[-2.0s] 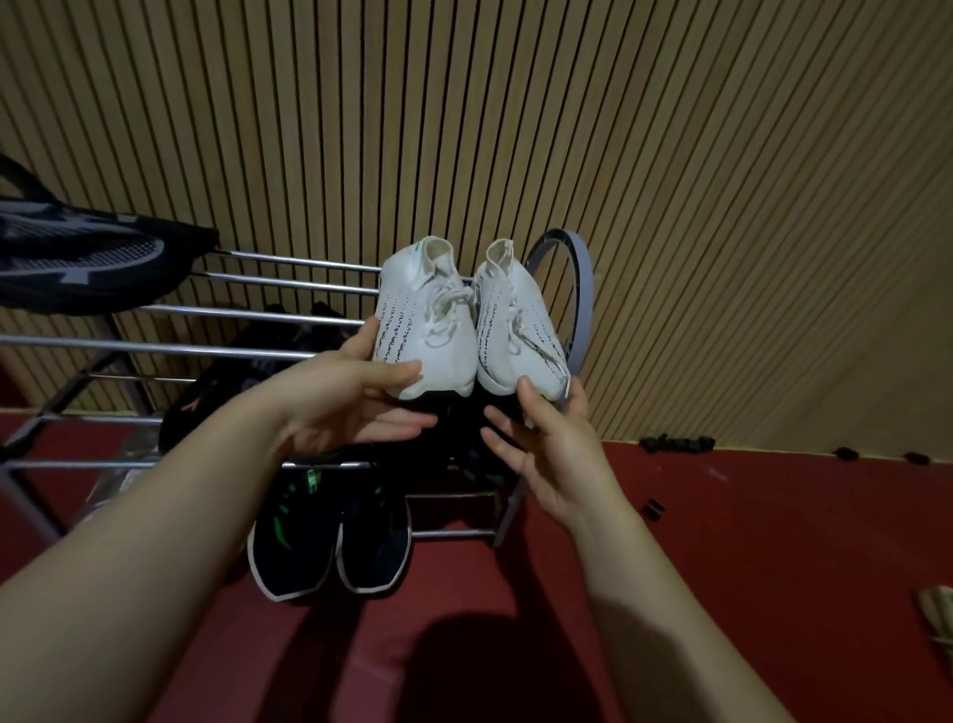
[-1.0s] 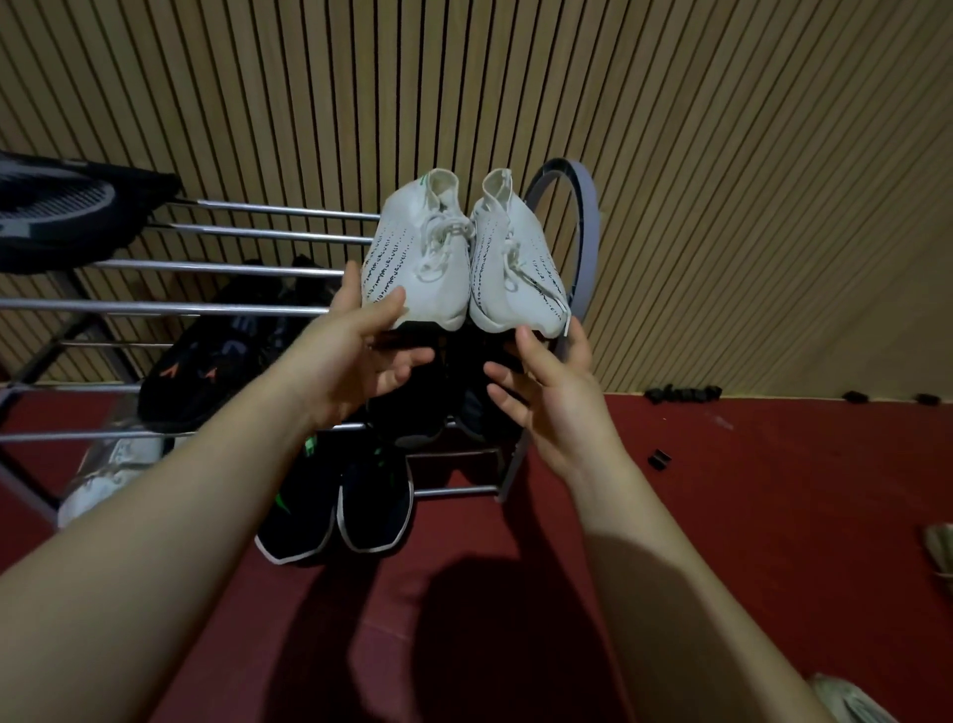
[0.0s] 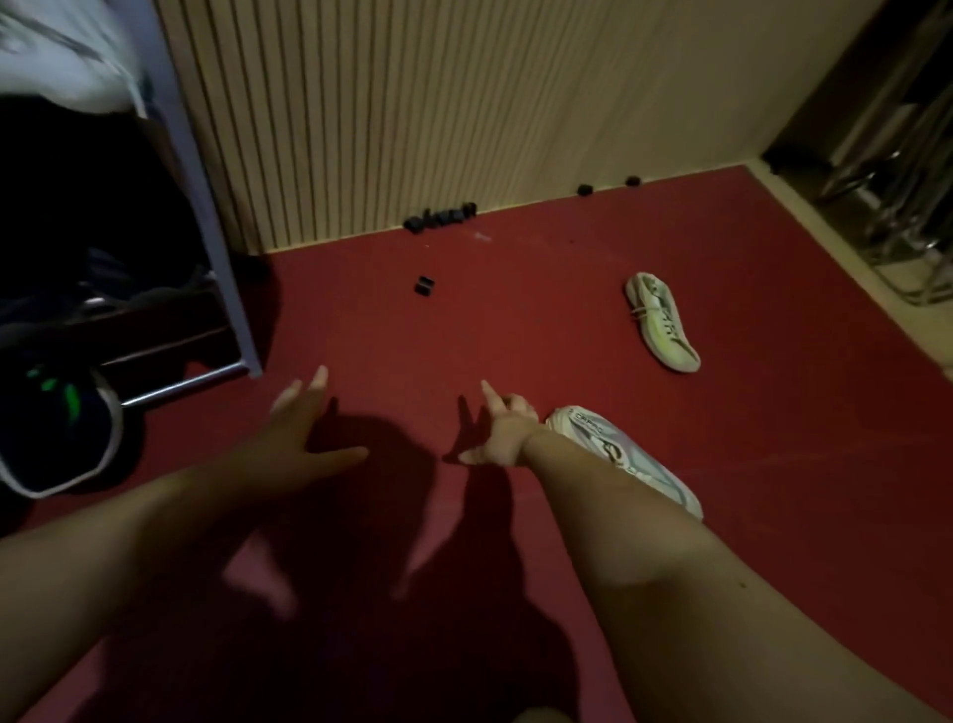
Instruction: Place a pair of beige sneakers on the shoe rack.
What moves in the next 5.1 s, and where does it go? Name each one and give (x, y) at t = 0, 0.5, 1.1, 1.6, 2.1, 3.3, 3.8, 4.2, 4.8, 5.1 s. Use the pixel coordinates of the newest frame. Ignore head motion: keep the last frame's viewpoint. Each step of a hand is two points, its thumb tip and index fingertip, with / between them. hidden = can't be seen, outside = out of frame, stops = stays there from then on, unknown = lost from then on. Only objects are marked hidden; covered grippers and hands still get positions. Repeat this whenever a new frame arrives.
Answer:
beige sneaker with gray and pink panels: (625, 458) (625, 458) (570, 412) (475, 362) (314, 460) outside hidden hidden hidden hidden
left hand: (374, 459)/(324, 363) (483, 448)/(449, 377) (505, 439)/(466, 394) (451, 368)/(410, 303) (315, 491)/(266, 395) outside unknown
right hand: (458, 457)/(487, 378) (599, 504)/(635, 426) (553, 461)/(594, 390) (488, 396)/(527, 323) (352, 507)/(352, 409) outside outside outside outside outside

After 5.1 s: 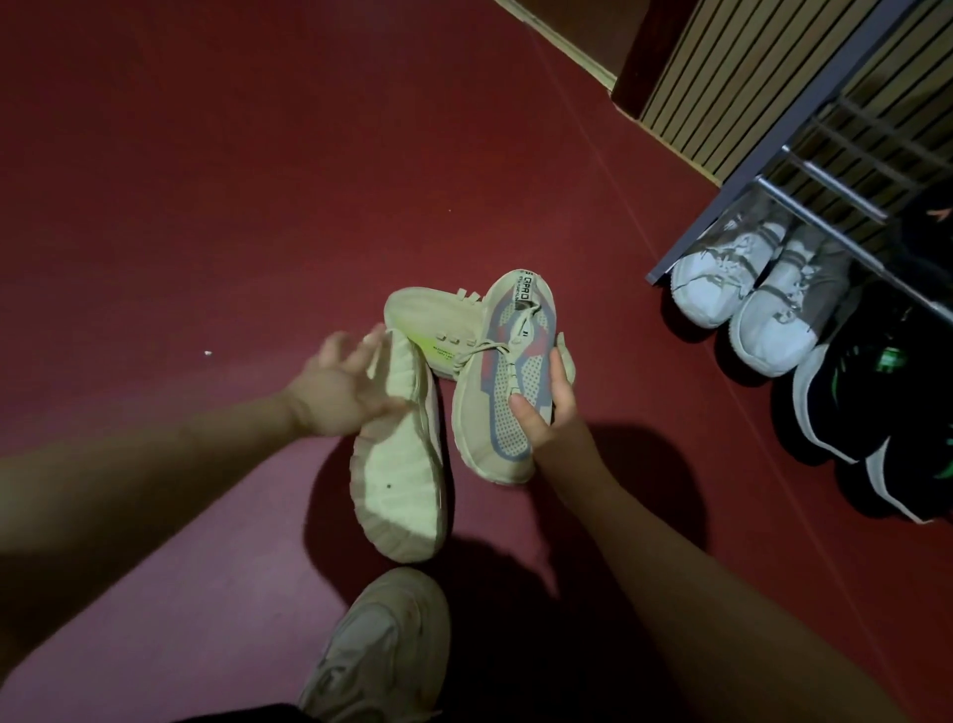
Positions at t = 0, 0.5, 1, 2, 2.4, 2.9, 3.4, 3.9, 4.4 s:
beige sneaker with gray and pink panels: (505, 377) (541, 389) (458, 397) (436, 407) (608, 342) (597, 346) (499, 296) (482, 302) (518, 258)
beige sneaker with gray and pink panels: (399, 447) (390, 457) (299, 467) (298, 421) (474, 352) (560, 358) (560, 358) (544, 332) (606, 333)
left hand: (410, 402)/(380, 319) (412, 439)/(395, 335) (340, 427)/(297, 339) (302, 496)/(285, 353) (453, 419)/(444, 297) (473, 332)/(464, 308) (482, 361)/(495, 277) (436, 361)/(461, 283) (462, 325)/(500, 238)
right hand: (508, 399)/(541, 345) (543, 417)/(572, 361) (466, 425)/(499, 366) (437, 484)/(470, 388) (583, 412)/(629, 335) (582, 416)/(625, 333) (518, 299)/(548, 269) (515, 380)/(580, 363) (575, 397)/(620, 352)

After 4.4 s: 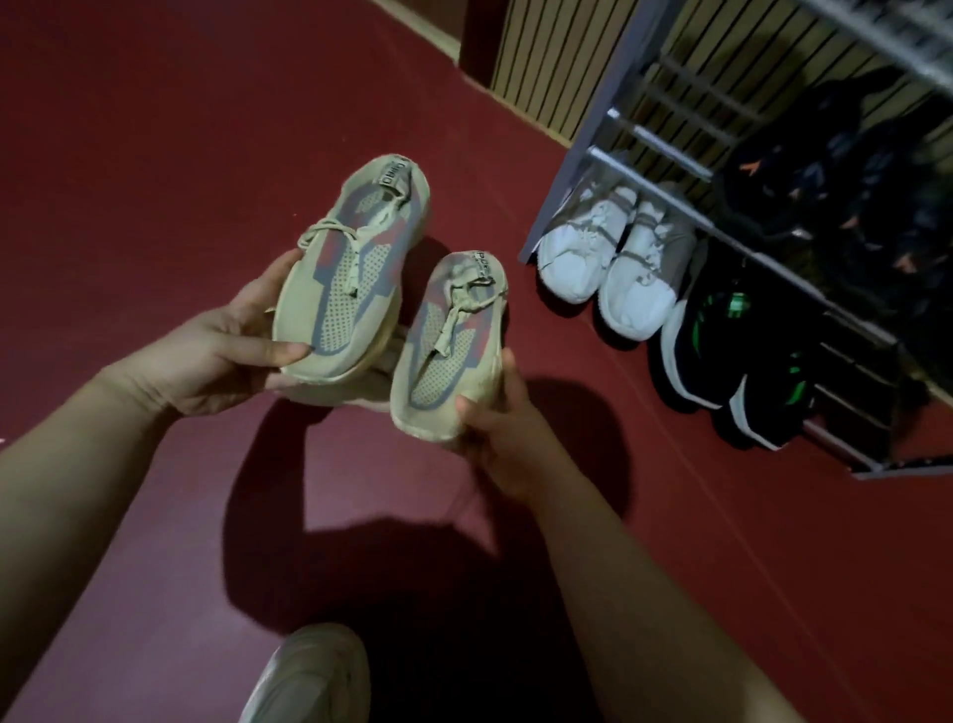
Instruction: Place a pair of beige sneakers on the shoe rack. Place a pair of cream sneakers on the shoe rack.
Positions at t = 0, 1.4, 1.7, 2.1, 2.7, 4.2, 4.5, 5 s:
beige sneaker with gray and pink panels: (351, 271) outside outside outside outside outside stops
beige sneaker with gray and pink panels: (451, 346) outside outside outside outside outside stops
cream sneaker with lime stripe and round logo: (357, 388) (357, 388) (357, 388) (357, 388) (357, 388) (357, 388) (335, 365) (522, 425)
left hand: (301, 358)/(326, 252) outside outside outside outside (400, 407)/(438, 321) (420, 408)/(442, 330) (603, 370)/(542, 339)
right hand: (450, 407)/(493, 347) outside outside outside outside (606, 402)/(642, 392) (577, 419)/(615, 407) (533, 458)/(596, 412)

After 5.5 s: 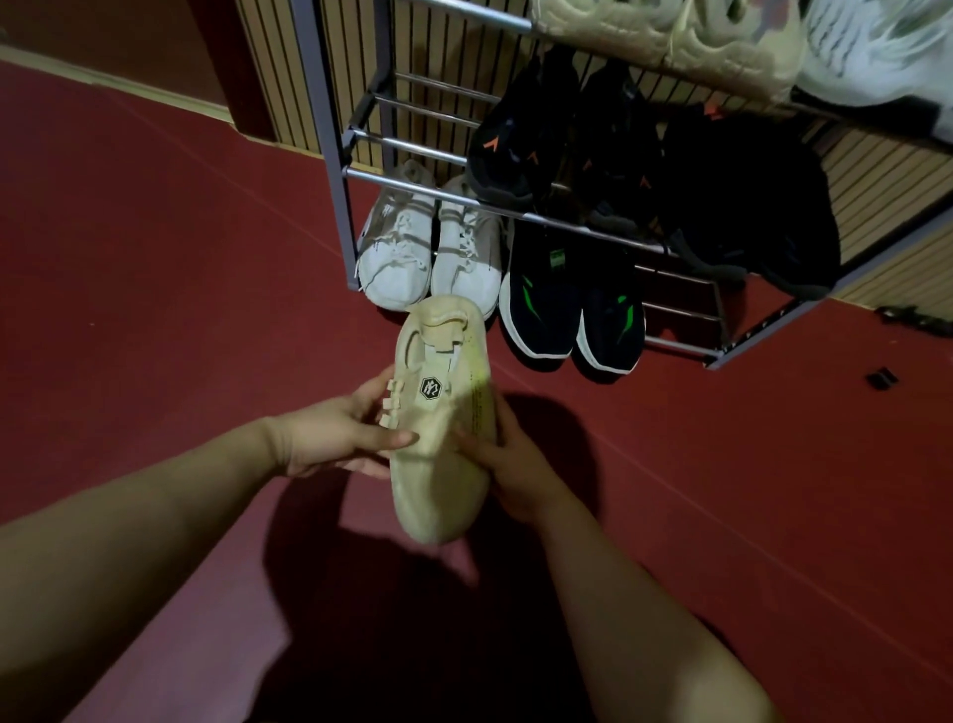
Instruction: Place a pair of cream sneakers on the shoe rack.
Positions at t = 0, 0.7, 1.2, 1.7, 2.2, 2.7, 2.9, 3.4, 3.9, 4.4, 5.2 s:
cream sneaker with lime stripe and round logo: (442, 417) (555, 441) (565, 452) (595, 426) (913, 467) outside outside outside outside outside outside
left hand: (424, 455)/(425, 371) (540, 486)/(527, 406) (526, 492)/(521, 375) (553, 459)/(556, 333) (858, 501)/(897, 376) outside outside outside outside outside outside
right hand: (442, 440)/(466, 384) (580, 478)/(590, 425) (547, 472)/(600, 382) (574, 448)/(628, 353) (888, 512)/outside outside outside outside outside outside outside

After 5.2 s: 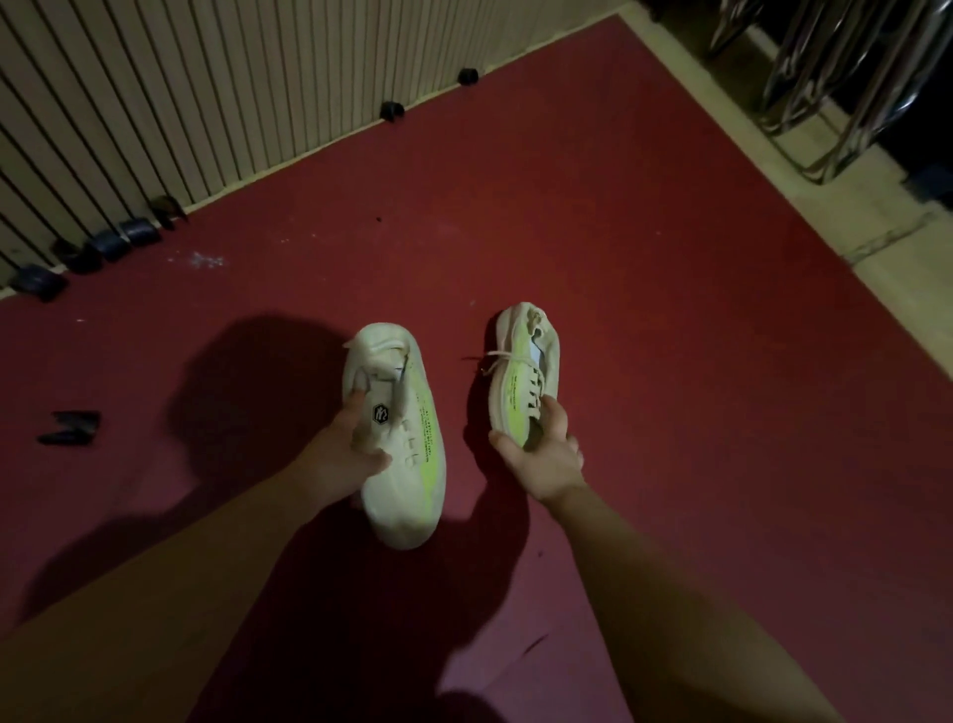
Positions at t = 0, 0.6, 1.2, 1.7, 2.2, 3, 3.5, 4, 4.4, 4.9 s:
cream sneaker with lime stripe and round logo: (396, 434) (401, 412) (401, 412) (385, 426) (364, 425) (166, 568) hidden hidden hidden hidden
cream laced sneaker with lime stripe: (523, 380) (283, 382) (211, 446) (220, 442) (209, 449) outside hidden hidden hidden hidden
left hand: (390, 453)/(364, 377) (259, 397)/(237, 348) (199, 524)/(172, 417) (232, 527)/(192, 437) (212, 532)/(177, 442) outside unknown
right hand: (493, 432)/(546, 394) (254, 473)/(350, 369) (334, 484)/(433, 426) (334, 482)/(449, 438) (338, 494)/(393, 414) outside/(229, 547) unknown

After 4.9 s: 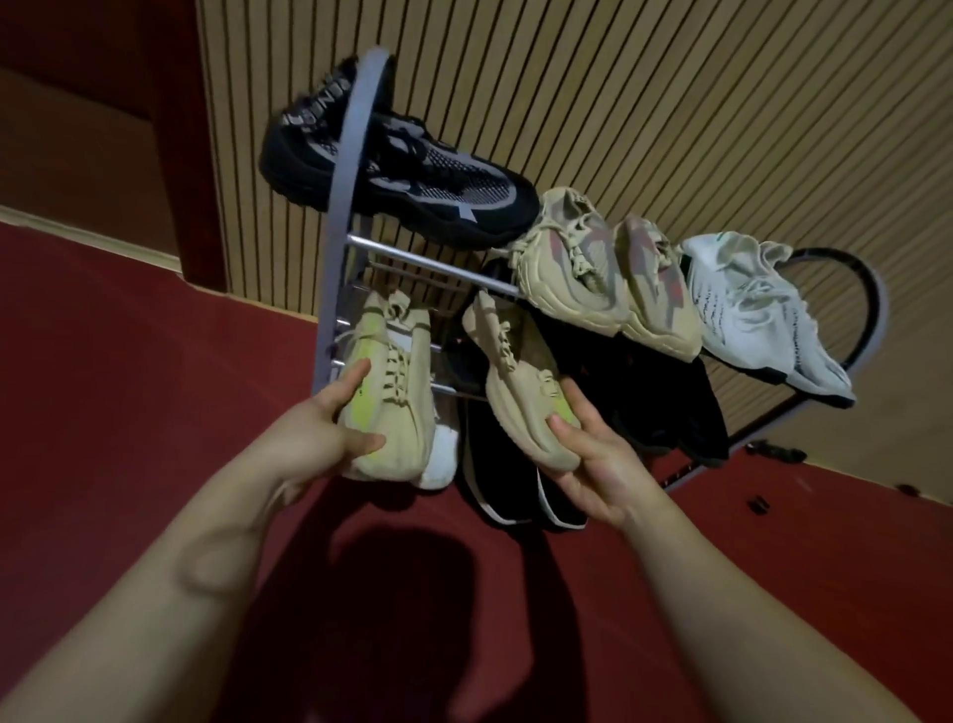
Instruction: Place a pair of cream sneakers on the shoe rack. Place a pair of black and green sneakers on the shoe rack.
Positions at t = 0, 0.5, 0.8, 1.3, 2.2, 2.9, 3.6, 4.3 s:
cream sneaker with lime stripe and round logo: (523, 382) (585, 391) (557, 386) (450, 353) (445, 335) (450, 329) stops
cream laced sneaker with lime stripe: (389, 388) (439, 382) (432, 383) (379, 353) (380, 328) stops
left hand: (381, 445)/(374, 362) (428, 436)/(440, 362) (418, 437)/(419, 357) (380, 399)/(334, 343) (388, 393)/(366, 337) (385, 387)/(366, 331) (448, 508)/(423, 448) (499, 502)/(467, 450)
right hand: (543, 416)/(551, 379) (611, 416)/(583, 382) (574, 414)/(564, 363) (447, 390)/(470, 341) (426, 353)/(463, 327) (436, 401)/(459, 343) (499, 540)/(527, 484) (558, 498)/(551, 496)

